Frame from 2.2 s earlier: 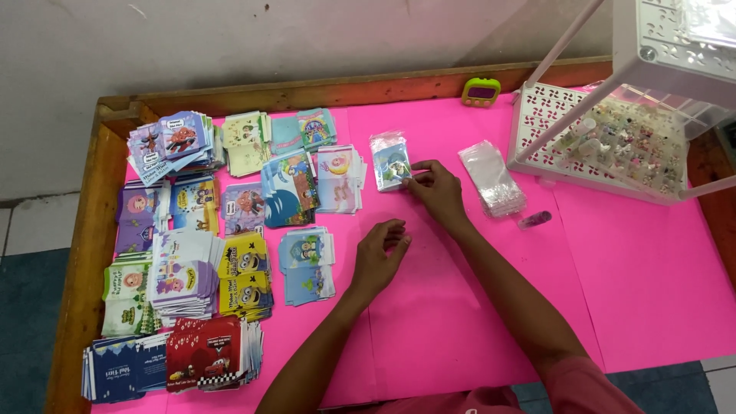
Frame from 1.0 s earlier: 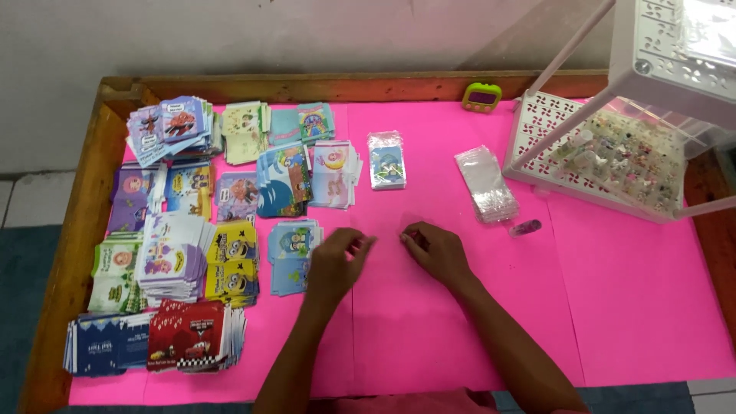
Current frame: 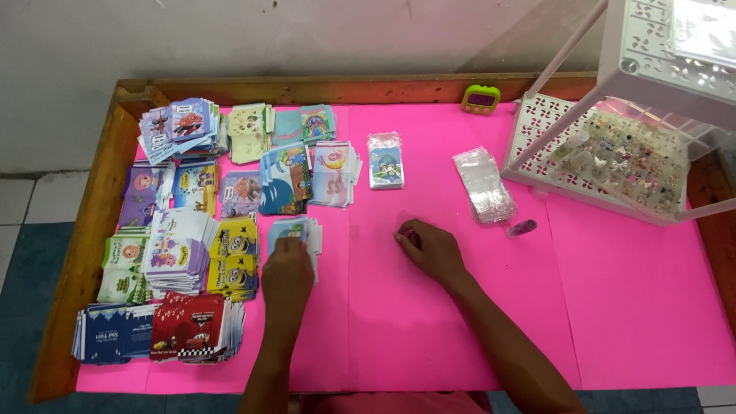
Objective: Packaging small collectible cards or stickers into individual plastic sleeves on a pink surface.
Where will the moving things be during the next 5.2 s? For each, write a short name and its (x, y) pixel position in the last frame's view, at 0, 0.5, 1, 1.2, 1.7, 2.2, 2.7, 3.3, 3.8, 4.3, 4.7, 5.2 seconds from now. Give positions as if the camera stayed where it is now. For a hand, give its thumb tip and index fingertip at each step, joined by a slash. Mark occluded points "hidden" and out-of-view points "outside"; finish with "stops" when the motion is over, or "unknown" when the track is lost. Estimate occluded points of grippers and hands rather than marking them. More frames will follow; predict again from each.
light blue printed paper envelope with white back: (290, 247) (395, 263) (398, 245) (396, 249) (394, 254) (393, 255) (392, 260) (392, 259) (390, 249) (389, 241) (389, 247) (393, 237)
small purple glue stick: (521, 228) (521, 228) (521, 228) (521, 228) (521, 228) (521, 228) (521, 228) (521, 228) (521, 228) (521, 228) (523, 229) (474, 238)
left hand: (303, 246)/(295, 248) (378, 244)/(377, 252) (387, 224)/(388, 225) (387, 226)/(388, 227) (390, 230)/(389, 229) (389, 231)/(389, 230) (396, 235)/(394, 235) (396, 238)/(395, 239) (391, 228)/(390, 224) (411, 243)/(410, 224) (389, 255)/(411, 241) (394, 262)/(407, 242)
right hand: (402, 238)/(402, 233) (422, 214)/(409, 216) (407, 227)/(411, 221) (407, 232)/(407, 222) (404, 234)/(403, 229) (403, 234)/(401, 232) (401, 240)/(398, 241) (403, 239)/(402, 243) (414, 234)/(416, 240) (463, 248)/(462, 242) (503, 230)/(542, 223) (465, 243)/(473, 228)

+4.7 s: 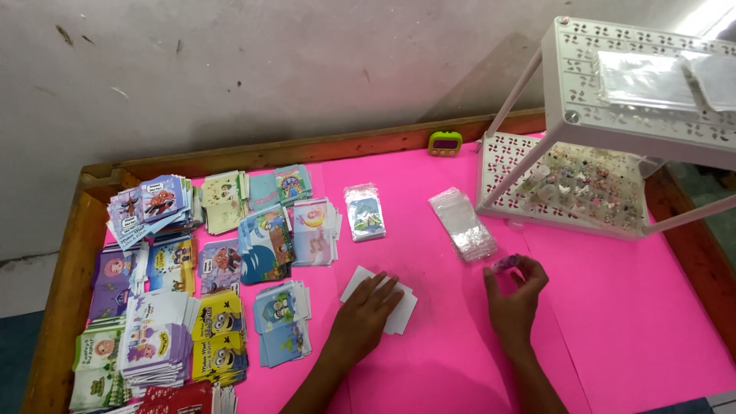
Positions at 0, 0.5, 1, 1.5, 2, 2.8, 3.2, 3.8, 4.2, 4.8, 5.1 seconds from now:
small purple glue stick: (506, 263) (459, 278) (430, 298) (429, 306) (411, 285) (423, 296) (421, 315) (416, 290) (416, 288) (420, 309) (425, 307)
right hand: (488, 271)/(523, 259) (454, 287)/(459, 271) (422, 301)/(424, 291) (420, 307)/(423, 299) (403, 286)/(407, 279) (412, 298)/(418, 290) (408, 319)/(412, 310) (407, 291)/(412, 284) (404, 290)/(410, 282) (413, 312)/(417, 304) (413, 314)/(416, 305)

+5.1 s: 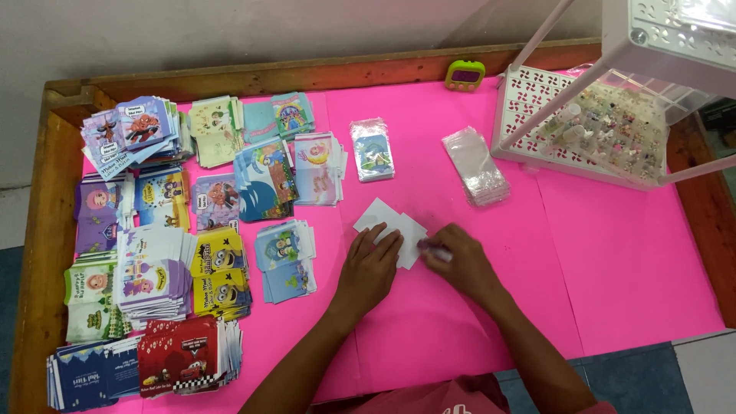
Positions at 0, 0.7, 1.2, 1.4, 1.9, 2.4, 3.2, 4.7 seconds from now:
small purple glue stick: (435, 250) (419, 227) (417, 227) (415, 226) (421, 272) (427, 271) (419, 223) (421, 229)
left hand: (394, 255)/(401, 239) (394, 256)/(401, 239) (394, 256)/(401, 239) (394, 255)/(401, 240) (394, 255)/(398, 243) (385, 254)/(397, 253) (397, 255)/(400, 242) (396, 255)/(402, 236)
right hand: (423, 257)/(426, 247) (408, 227)/(414, 220) (407, 227)/(412, 220) (404, 228)/(409, 220) (409, 273)/(410, 265) (416, 275)/(412, 263) (409, 226)/(412, 218) (411, 232)/(417, 223)

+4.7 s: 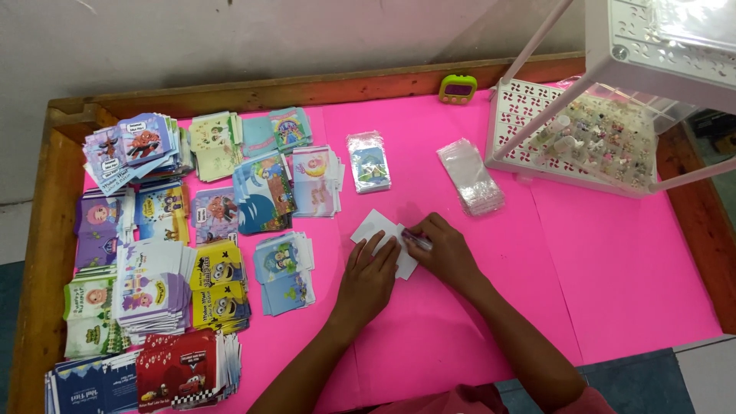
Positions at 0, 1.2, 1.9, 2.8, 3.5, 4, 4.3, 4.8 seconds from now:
small purple glue stick: (417, 239) (423, 277) (418, 240) (430, 247) (419, 280) (410, 237) (421, 245) (432, 252)
right hand: (407, 242)/(413, 234) (411, 281)/(413, 271) (407, 241)/(412, 234) (416, 252)/(424, 241) (409, 285)/(410, 274) (401, 240)/(405, 231) (411, 245)/(418, 238) (421, 255)/(429, 246)

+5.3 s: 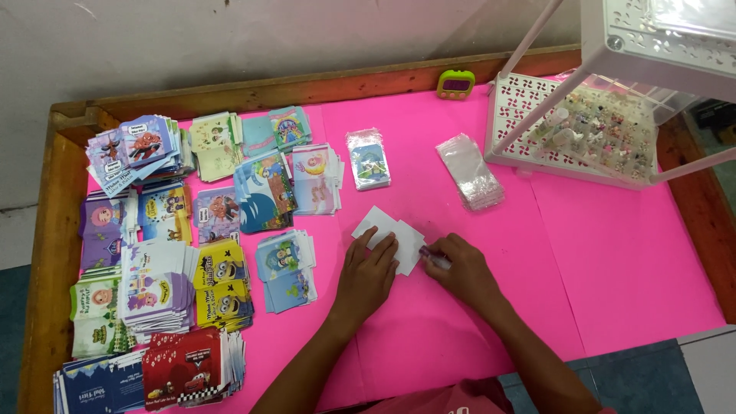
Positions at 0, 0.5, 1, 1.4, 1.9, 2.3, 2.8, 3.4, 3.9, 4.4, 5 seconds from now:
light blue printed paper envelope with white back: (389, 239) (386, 241) (387, 241) (387, 241) (390, 241) (401, 246) (402, 248) (402, 237) (399, 232) stops
small purple glue stick: (436, 258) (420, 238) (414, 234) (431, 249) (424, 272) (470, 233) (505, 219) (499, 216) stops
left hand: (395, 260)/(396, 244) (394, 260)/(396, 244) (394, 261)/(395, 244) (395, 261)/(396, 245) (394, 261)/(401, 240) (385, 269)/(407, 245) (411, 297)/(407, 254) (400, 271)/(399, 251) (398, 262)/(395, 260) (396, 259)/(395, 256) (389, 263)/(394, 261)
right hand: (425, 262)/(430, 253) (410, 241)/(415, 233) (404, 237)/(410, 229) (420, 252)/(428, 242) (417, 274)/(423, 267) (459, 244)/(466, 219) (488, 220)/(505, 210) (444, 241)/(452, 232) (409, 266)/(416, 255) (411, 258)/(416, 253) (416, 259)/(417, 249)

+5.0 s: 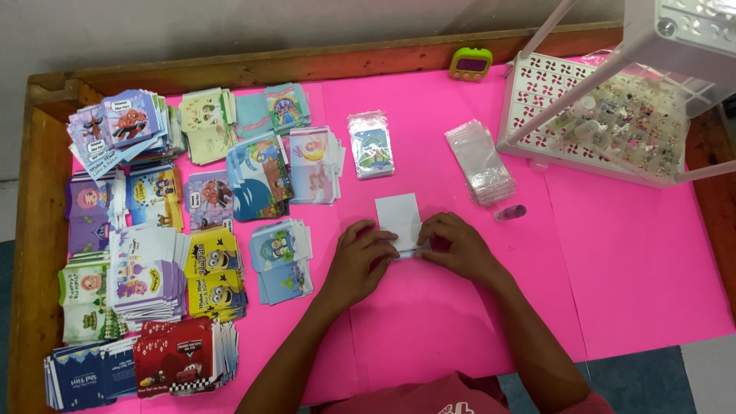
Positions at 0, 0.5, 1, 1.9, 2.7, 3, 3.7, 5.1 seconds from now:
light blue printed paper envelope with white back: (399, 225) (398, 226) (396, 226) (397, 226) (397, 226) (396, 226) (396, 227) (386, 248)
left hand: (389, 258)/(395, 256) (380, 257)/(392, 255) (380, 257)/(393, 244) (382, 256)/(391, 255) (380, 257)/(390, 251) (381, 255)/(391, 251) (386, 256)/(397, 237) (401, 246)/(395, 230)
right hand: (418, 255)/(420, 245) (408, 259)/(418, 272) (390, 265)/(402, 278) (427, 253)/(437, 266) (427, 255)/(438, 269) (407, 261)/(420, 275) (432, 246)/(442, 261) (419, 242)/(414, 230)

